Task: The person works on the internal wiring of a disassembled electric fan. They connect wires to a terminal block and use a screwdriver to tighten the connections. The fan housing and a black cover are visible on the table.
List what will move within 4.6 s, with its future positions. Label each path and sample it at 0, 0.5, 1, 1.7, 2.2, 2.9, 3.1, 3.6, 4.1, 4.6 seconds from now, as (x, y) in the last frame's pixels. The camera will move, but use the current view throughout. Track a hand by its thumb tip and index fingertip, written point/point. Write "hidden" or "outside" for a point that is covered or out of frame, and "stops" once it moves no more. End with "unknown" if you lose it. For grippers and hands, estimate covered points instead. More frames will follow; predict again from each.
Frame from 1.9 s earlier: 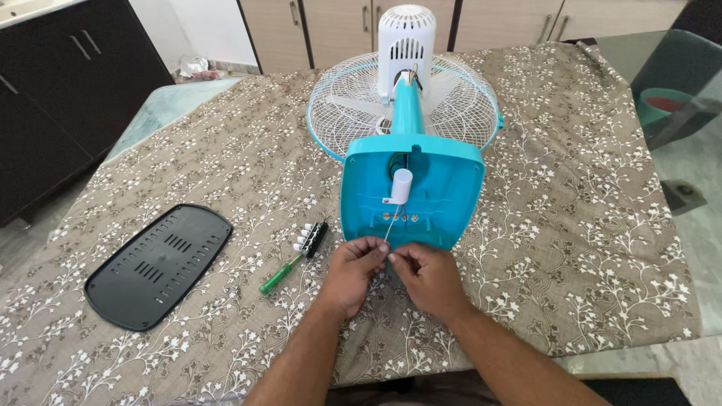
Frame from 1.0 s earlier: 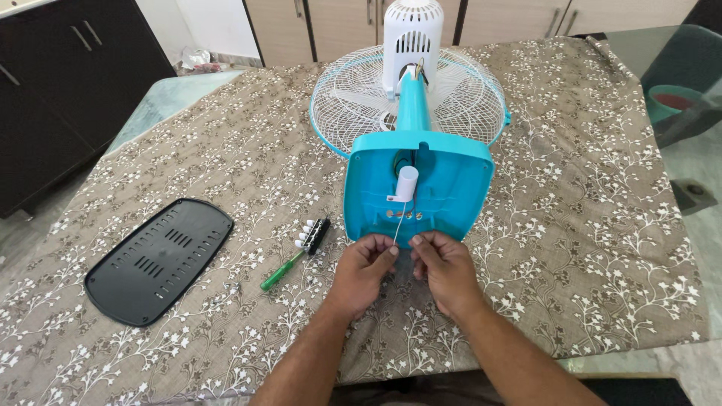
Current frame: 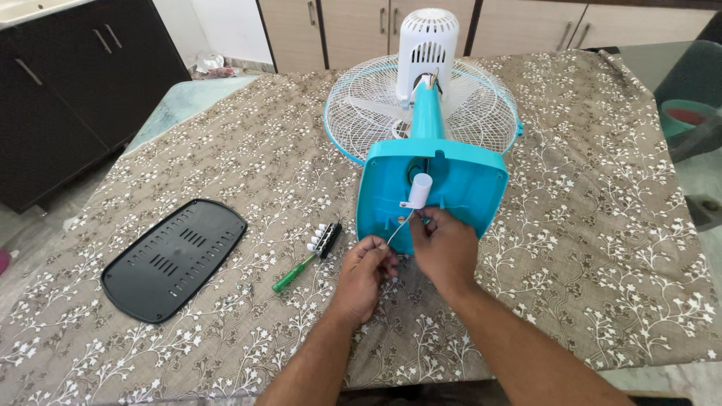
dark wires: hidden hidden hidden hidden hidden hidden hidden hidden (436, 176) (444, 202)
left hand: (385, 247)/(391, 252) (384, 244)/(390, 251) (392, 245)/(396, 248) (413, 254)/(413, 261) (417, 256)/(417, 263) (412, 254)/(413, 262) stops
right hand: (411, 213)/(420, 214) (420, 247)/(417, 255) (414, 258)/(407, 259) (424, 252)/(431, 247) (407, 206)/(424, 151) (405, 205)/(423, 165) (425, 198)/(444, 163) (437, 197)/(438, 166) (439, 196)/(449, 178) (444, 225)/(448, 219)

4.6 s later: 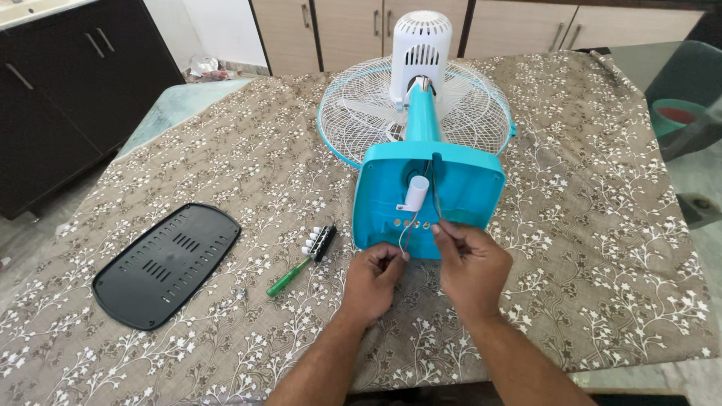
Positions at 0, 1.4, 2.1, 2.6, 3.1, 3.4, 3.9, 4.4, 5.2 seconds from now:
dark wires: (437, 205) (427, 212) (435, 212) (432, 213) (432, 214) (432, 211) (431, 197) (431, 184) (422, 171)
right hand: (437, 228)/(441, 222) (431, 230)/(430, 229) (448, 236)/(438, 245) (454, 215)/(449, 242) (460, 220)/(448, 236) (430, 224)/(437, 221) (421, 209)/(426, 201) (435, 189)/(438, 187) (430, 209)/(431, 160)

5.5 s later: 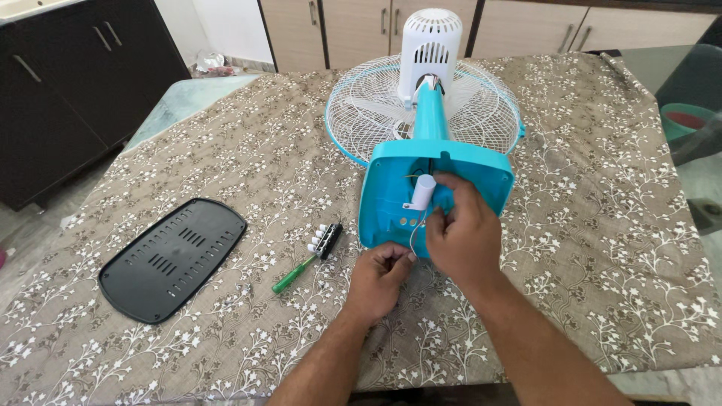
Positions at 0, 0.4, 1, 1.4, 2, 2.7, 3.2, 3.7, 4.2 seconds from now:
white wire: (414, 231) (414, 232) (415, 230) (414, 230) (415, 230) (414, 231) (423, 230) (416, 232) (428, 230)
dark wires: (432, 171) (433, 204) (437, 180) (435, 177) (434, 191) (434, 214) stops
left hand: (413, 258)/(414, 263) (412, 258)/(413, 265) (412, 258)/(414, 263) (412, 257)/(413, 263) (412, 258)/(414, 262) (412, 256)/(414, 261) (413, 257)/(413, 264) (378, 259)/(371, 258) (331, 259)/(314, 236)
right hand: (438, 210)/(442, 177) (423, 222)/(441, 164) (440, 191)/(446, 178) (447, 188)/(438, 174) (434, 197)/(445, 156) (425, 234)/(427, 233) (420, 253)/(417, 256) (408, 262)/(409, 262) (385, 285)/(389, 283)

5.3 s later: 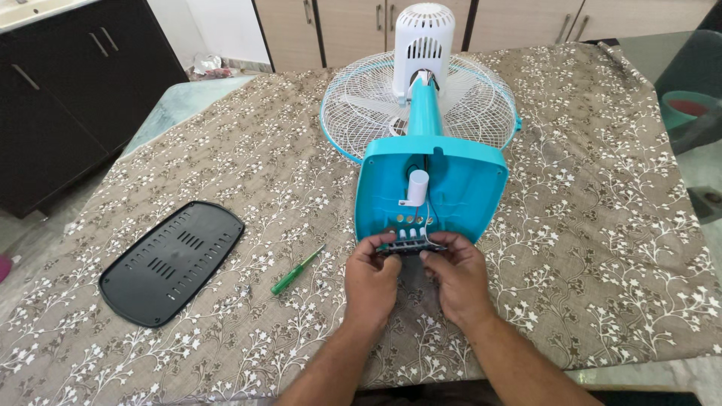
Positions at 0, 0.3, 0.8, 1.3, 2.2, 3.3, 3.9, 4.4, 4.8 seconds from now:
black switch block with white buttons: (411, 244) (409, 244) (400, 248) (395, 253) (400, 256) (397, 245) (407, 245) (409, 239) (411, 236)
white wire: (426, 222) (426, 222) (426, 222) (426, 222) (419, 226) (410, 220) (417, 225) stops
left hand: (398, 257)/(397, 240) (401, 261)/(395, 239) (389, 244)/(390, 239) (384, 248)/(389, 236) (386, 245)/(389, 230) (393, 250)/(390, 236) (396, 252)/(392, 240) (391, 247)/(389, 240) (390, 247)/(390, 234)
right hand: (425, 255)/(431, 238) (429, 253)/(436, 237) (415, 254)/(412, 243) (409, 252)/(412, 231) (422, 247)/(416, 243) (400, 266)/(410, 247) (408, 254)/(452, 208) (426, 251)/(465, 207) (437, 243)/(453, 223)

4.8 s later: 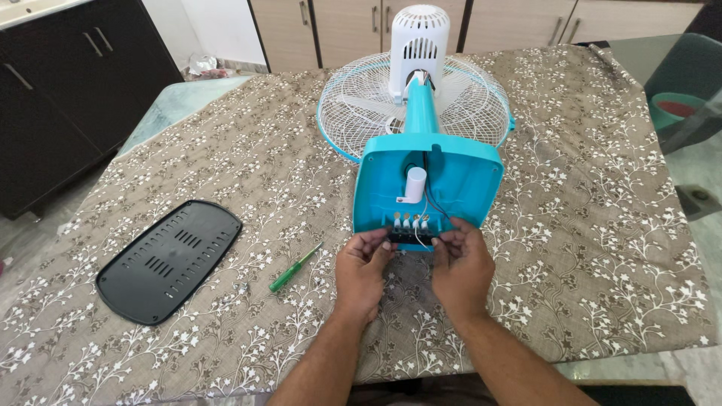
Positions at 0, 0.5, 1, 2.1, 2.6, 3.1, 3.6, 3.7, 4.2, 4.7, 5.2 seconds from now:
left hand: (389, 245)/(390, 232) (390, 248)/(386, 229) (393, 251)/(385, 227) (390, 250)/(377, 224) (385, 250)/(372, 218) (385, 251)/(367, 219) (391, 252)/(376, 222) (395, 254)/(379, 220) (413, 259)/(381, 214) stops
right hand: (436, 241)/(452, 221) (434, 238)/(452, 224) (435, 236)/(453, 229) (435, 232)/(456, 226) (434, 232)/(442, 228) (435, 234)/(444, 229) (434, 235)/(442, 231) (435, 233)/(443, 229) (437, 235)/(436, 235) (448, 233)/(438, 237) (446, 233)/(444, 239)

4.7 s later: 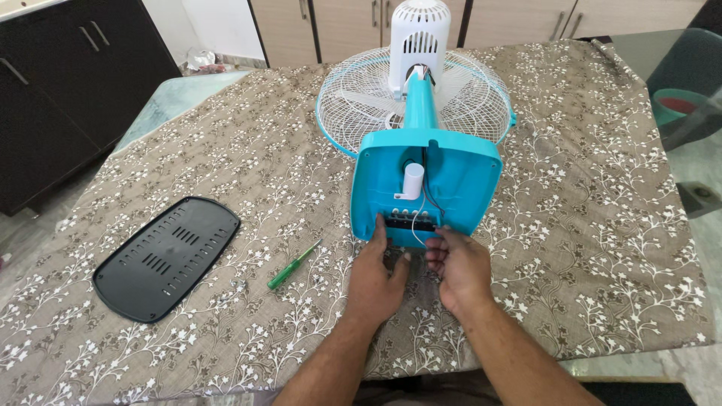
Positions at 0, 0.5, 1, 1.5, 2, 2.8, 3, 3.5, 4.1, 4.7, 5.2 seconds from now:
left hand: (407, 257)/(375, 212) (406, 256)/(375, 212) (397, 251)/(363, 210) (380, 246)/(368, 230) (235, 292)/(229, 284) (218, 303)/(218, 291) (219, 300)/(217, 292) (223, 296)/(213, 279) (226, 288)/(222, 282) (340, 273)/(334, 277) (356, 280)/(348, 278)
right hand: (445, 230)/(435, 234) (443, 230)/(441, 236) (444, 230)/(433, 231) (417, 246)/(448, 228) (355, 289)/(364, 268) (315, 297)/(314, 270) (313, 297)/(312, 269) (316, 294)/(322, 287) (324, 288)/(326, 280) (380, 239)/(377, 238) (383, 233)/(389, 233)

